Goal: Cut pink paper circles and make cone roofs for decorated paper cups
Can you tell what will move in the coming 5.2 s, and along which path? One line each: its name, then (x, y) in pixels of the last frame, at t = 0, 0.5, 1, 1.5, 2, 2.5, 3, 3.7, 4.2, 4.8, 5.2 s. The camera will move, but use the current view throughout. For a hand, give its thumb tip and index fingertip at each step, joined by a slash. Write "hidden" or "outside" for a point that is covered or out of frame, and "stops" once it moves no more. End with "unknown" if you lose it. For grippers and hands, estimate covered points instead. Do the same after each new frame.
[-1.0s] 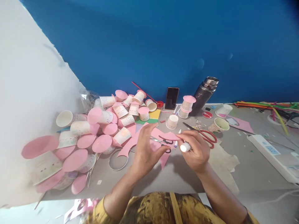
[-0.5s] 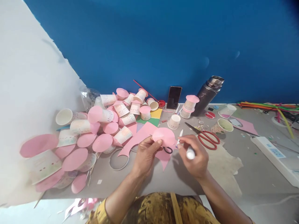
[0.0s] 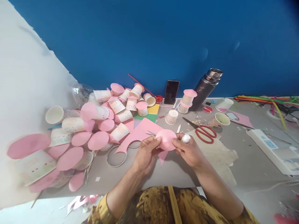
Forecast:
pink paper cone roof: (166, 139) (168, 139) (168, 134) (164, 127) (159, 125) (156, 124) (165, 132) (160, 129) (167, 131) stops
white glue stick: (186, 139) (186, 137) (184, 137) (195, 123) (197, 111) (186, 113) (186, 113) (186, 113) (185, 114) (191, 109) (190, 111)
decorated white paper cup: (171, 117) (171, 117) (171, 117) (171, 117) (171, 117) (171, 117) (171, 117) (171, 117) (171, 117) (172, 117) (167, 121)
left hand: (163, 137)/(164, 142) (167, 139)/(166, 139) (171, 139)/(172, 138) (163, 131)/(163, 134) (157, 130)/(154, 134) (157, 132)/(153, 132) (162, 136)/(161, 134) (159, 132)/(159, 143) (164, 125)/(162, 123) (175, 121)/(173, 113) (169, 119)/(172, 118)
right hand: (173, 139)/(176, 145) (174, 138)/(176, 144) (171, 139)/(176, 145) (188, 126)/(187, 127) (191, 111)/(192, 112) (195, 118)/(196, 115) (175, 131)/(169, 131) (179, 126)/(182, 134) (189, 117)/(187, 116) (193, 109)/(189, 111) (193, 109)/(188, 112)

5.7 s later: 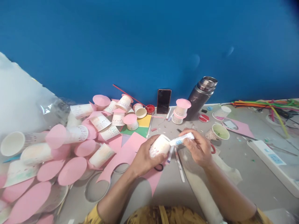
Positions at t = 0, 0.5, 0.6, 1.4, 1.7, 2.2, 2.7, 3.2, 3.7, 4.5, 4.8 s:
white glue stick: (182, 139) (183, 138) (182, 137) (186, 137) (185, 140) (187, 144) (186, 145) (189, 154) (189, 145) stops
decorated white paper cup: (160, 147) (166, 154) (165, 152) (163, 149) (160, 147) (167, 153) (168, 158) (166, 157) (171, 164) (163, 153) (168, 157)
left hand: (166, 155)/(165, 139) (167, 162)/(171, 146) (167, 162)/(170, 145) (170, 158)/(165, 142) (165, 154)/(163, 139) (165, 161)/(170, 146) (163, 165)/(174, 150) (166, 167)/(172, 154) (169, 175)/(178, 157) (170, 160)/(168, 147) (170, 167)/(172, 153)
right hand: (184, 138)/(180, 138) (182, 134)/(181, 139) (183, 132)/(182, 138) (186, 132)/(183, 137) (186, 136)/(183, 140) (184, 143)/(182, 142) (184, 138)/(183, 145) (185, 149)/(184, 153) (187, 140)/(186, 145) (188, 145)/(186, 146) (186, 145)/(184, 146)

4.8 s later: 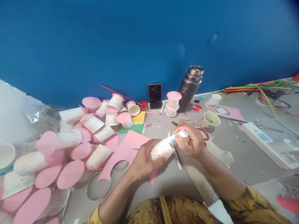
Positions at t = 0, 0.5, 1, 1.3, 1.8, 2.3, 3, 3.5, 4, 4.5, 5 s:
pink paper cone roof: hidden hidden hidden hidden hidden hidden (150, 152) (150, 152) (154, 150) (157, 147) (154, 152)
white glue stick: (178, 136) (175, 143) (183, 136) (181, 138) (178, 137) (178, 133) (160, 142) (166, 140) (173, 134) (166, 140) (162, 144)
decorated white paper cup: (162, 149) (158, 148) (157, 150) (162, 154) (167, 158) (158, 143) (127, 141) (140, 139) (140, 142) stops
left hand: (164, 158)/(166, 145) (162, 153)/(162, 147) (158, 151)/(164, 145) (163, 156)/(166, 149) (168, 169)/(169, 152) (162, 148)/(154, 137) (135, 144)/(129, 135) (144, 141)/(137, 131) (146, 159)/(151, 161) (146, 153)/(152, 156) (141, 151)/(144, 140)
right hand: (176, 136)/(174, 137) (174, 140)/(174, 143) (184, 134)/(180, 136) (181, 138)/(177, 138) (176, 133)/(177, 138) (177, 128)/(176, 133) (162, 146)/(160, 142) (161, 138)/(166, 139) (170, 129)/(172, 133) (163, 138)/(164, 138) (154, 148)/(159, 143)

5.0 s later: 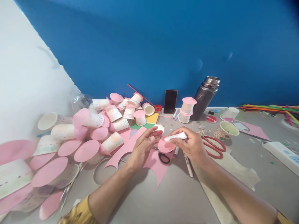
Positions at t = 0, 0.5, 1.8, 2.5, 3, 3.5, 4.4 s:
pink paper cone roof: (166, 145) (167, 154) (163, 149) (161, 155) (162, 148) (159, 148) (160, 146)
white glue stick: (176, 137) (174, 143) (169, 142) (163, 148) (164, 142) (163, 147) (164, 142)
left hand: (155, 138)/(158, 131) (155, 135)/(171, 141) (150, 137)/(168, 137) (156, 137)/(164, 142) (154, 141)/(170, 139) (146, 131)/(162, 136) (144, 133)/(156, 132)
right hand: (168, 138)/(172, 138) (167, 145)/(170, 142) (164, 143)/(164, 140) (166, 149)/(160, 152) (169, 145)/(162, 144) (166, 149)/(160, 153) (168, 145)/(162, 148)

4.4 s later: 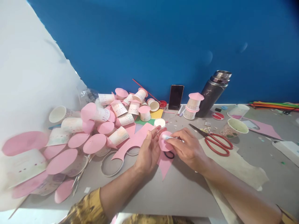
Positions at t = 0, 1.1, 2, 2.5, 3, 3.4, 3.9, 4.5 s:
white glue stick: (170, 138) (171, 140) (169, 138) (169, 139) (169, 137) (170, 135) (168, 140) (184, 120)
left hand: (150, 128)/(162, 127) (162, 138)/(160, 143) (165, 138)/(163, 130) (162, 133)/(166, 136) (159, 135)/(172, 149) (163, 137)/(173, 136) (163, 137)/(160, 146) (156, 132)/(157, 137)
right hand: (174, 141)/(167, 143) (173, 142)/(167, 145) (173, 140)/(167, 142) (173, 141)/(166, 143) (173, 141)/(168, 141) (174, 138)/(169, 138) (171, 144)/(169, 148) (186, 121)/(182, 119)

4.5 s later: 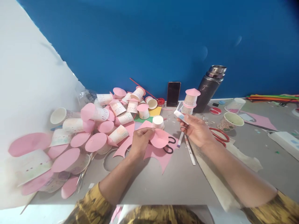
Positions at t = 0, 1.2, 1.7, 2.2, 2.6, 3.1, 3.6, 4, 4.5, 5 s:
pink paper cone roof: (159, 138) (158, 122) (156, 121) (152, 120) (152, 118) (151, 120) (150, 122) (149, 124) (150, 126) (153, 122)
white glue stick: (180, 116) (179, 124) (179, 125) (181, 124) stops
decorated white paper cup: (158, 123) (161, 127) (160, 126) (163, 126) (168, 124) (166, 126) (165, 127) (163, 129) (163, 130) (166, 127)
left hand: (154, 129)/(155, 133) (159, 128)/(155, 114) (159, 127)/(148, 108) (162, 128)/(147, 109) (163, 129)/(149, 109) (143, 116)/(152, 110) (143, 118)/(154, 111) (151, 122)/(154, 115) (151, 120)/(156, 117) (141, 113)/(156, 113)
right hand: (182, 117)/(178, 115) (173, 128)/(172, 126) (175, 127)/(176, 127) (167, 139)/(165, 118) (170, 134)/(164, 122) (167, 136)/(163, 126) (164, 139)/(163, 127) (164, 141)/(163, 132) (164, 142)/(163, 130) (166, 136)/(164, 129)

